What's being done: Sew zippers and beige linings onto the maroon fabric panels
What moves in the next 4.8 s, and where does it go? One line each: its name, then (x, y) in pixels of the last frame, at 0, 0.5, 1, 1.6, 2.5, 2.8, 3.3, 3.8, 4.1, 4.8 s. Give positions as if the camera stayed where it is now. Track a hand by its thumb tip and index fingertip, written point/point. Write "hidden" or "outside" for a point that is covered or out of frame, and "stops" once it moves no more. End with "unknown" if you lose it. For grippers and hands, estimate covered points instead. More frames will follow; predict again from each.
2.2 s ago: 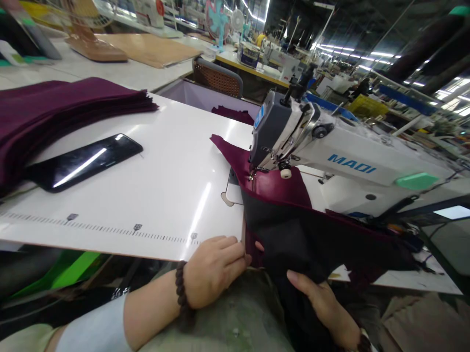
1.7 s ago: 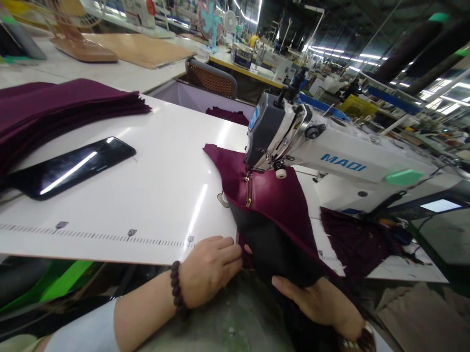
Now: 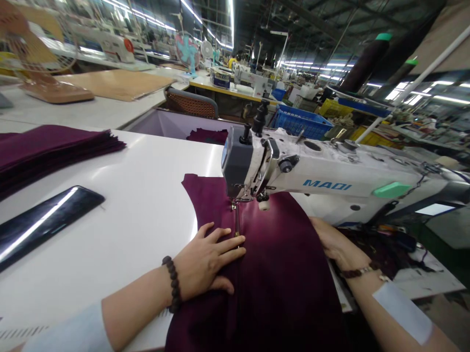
maroon fabric panel with zipper: (256, 269) (257, 270) (255, 272) (245, 274) (246, 269) (247, 266) (243, 257) (242, 250) stops
left hand: (237, 294)/(247, 251) (237, 292)/(247, 251) (236, 293)/(246, 249) (231, 297)/(237, 246) (237, 328)/(239, 256) (235, 321)/(239, 253) (234, 291)/(238, 238) (233, 270)/(236, 224) (231, 261)/(235, 220) (233, 302)/(240, 253)
right hand: (292, 226)/(287, 227) (293, 221)/(294, 227) (296, 224)/(285, 214) (245, 250)/(236, 240) (250, 260)/(238, 240) (250, 257)/(239, 237) (246, 240)/(239, 223) (241, 227)/(237, 211) (241, 224)/(236, 206) (249, 249)/(238, 229)

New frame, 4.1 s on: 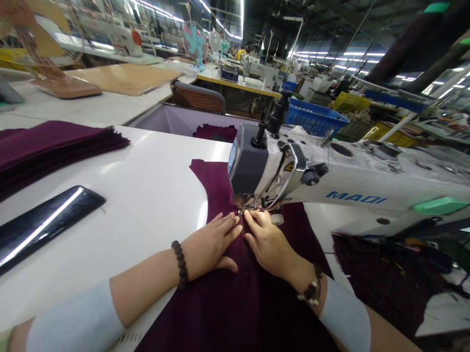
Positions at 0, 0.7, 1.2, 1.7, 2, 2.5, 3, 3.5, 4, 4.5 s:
maroon fabric panel with zipper: (247, 260) (250, 259) (250, 255) (246, 247) (246, 243) (248, 239) (247, 231) (246, 225) stops
left hand: (236, 274)/(241, 227) (238, 323)/(247, 266) (237, 310)/(246, 259) (235, 286)/(244, 246) (240, 278)/(246, 240) (236, 269)/(244, 238) (237, 247)/(243, 223) (236, 240)/(243, 222) stops
right hand: (248, 233)/(243, 212) (257, 262)/(245, 238) (256, 258)/(245, 233) (254, 242)/(245, 221) (253, 235)/(244, 216) (253, 229)/(244, 214) (253, 219)/(248, 223) (255, 217)/(249, 221) stops

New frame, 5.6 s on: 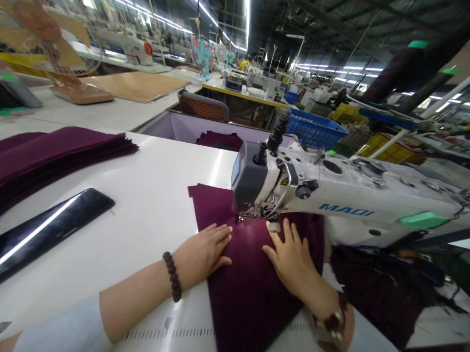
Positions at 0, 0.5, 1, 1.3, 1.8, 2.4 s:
maroon fabric panel with zipper: (256, 256) (263, 264) (261, 261) stops
left hand: (231, 259)/(234, 238) (246, 254)/(238, 223) (246, 256)/(240, 220) (246, 254)/(241, 220) (247, 246)/(242, 216) (247, 249)/(243, 215)
right hand: (266, 250)/(267, 227) (248, 241)/(247, 221) (249, 244)/(245, 224) (248, 242)/(245, 224) (248, 236)/(245, 220) (248, 237)/(245, 224)

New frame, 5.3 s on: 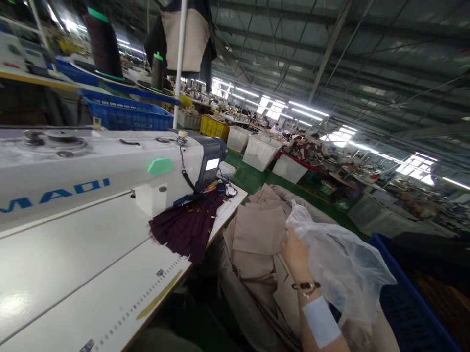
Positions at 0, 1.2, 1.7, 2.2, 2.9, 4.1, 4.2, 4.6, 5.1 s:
beige lining piece: (258, 233) outside (26, 341) (41, 330) (77, 330) (62, 343) outside outside outside
right hand: (287, 241)/(286, 229) (141, 246)/(166, 250) outside (64, 350)/outside outside outside outside outside outside

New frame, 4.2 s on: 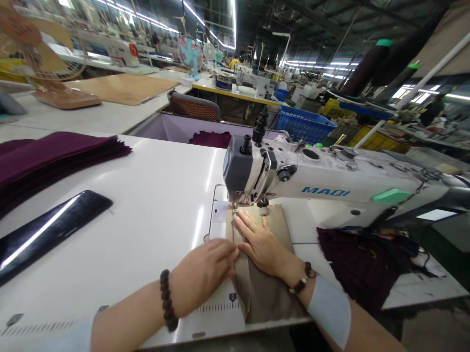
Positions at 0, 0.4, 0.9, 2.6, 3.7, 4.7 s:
beige lining piece: (264, 262) (260, 261) (260, 264) (262, 258) (265, 260) (270, 277)
maroon zipper: hidden hidden hidden (366, 246) (238, 258) (241, 279)
left hand: (235, 265)/(238, 254) (235, 347)/(254, 328) outside (238, 301)/(244, 273) (242, 305)/(235, 298) unknown
right hand: (237, 244)/(235, 220) (235, 245)/(234, 220) (233, 259)/(229, 232) (358, 246)/(343, 238) (240, 253)/(233, 260) (243, 256)/(235, 236)

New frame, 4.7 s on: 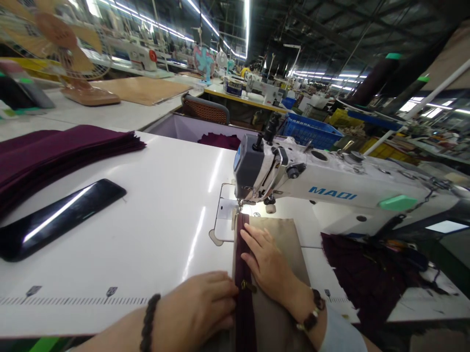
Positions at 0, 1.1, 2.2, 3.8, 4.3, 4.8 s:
beige lining piece: (272, 276) (273, 266) (271, 261) (268, 231) stops
maroon zipper: (243, 276) (246, 264) (245, 261) (240, 240) stops
maroon fabric panel: (60, 150) (60, 150) (60, 150) outside outside outside
right hand: (246, 252)/(239, 232) (247, 248)/(240, 225) (246, 240)/(240, 221) stops

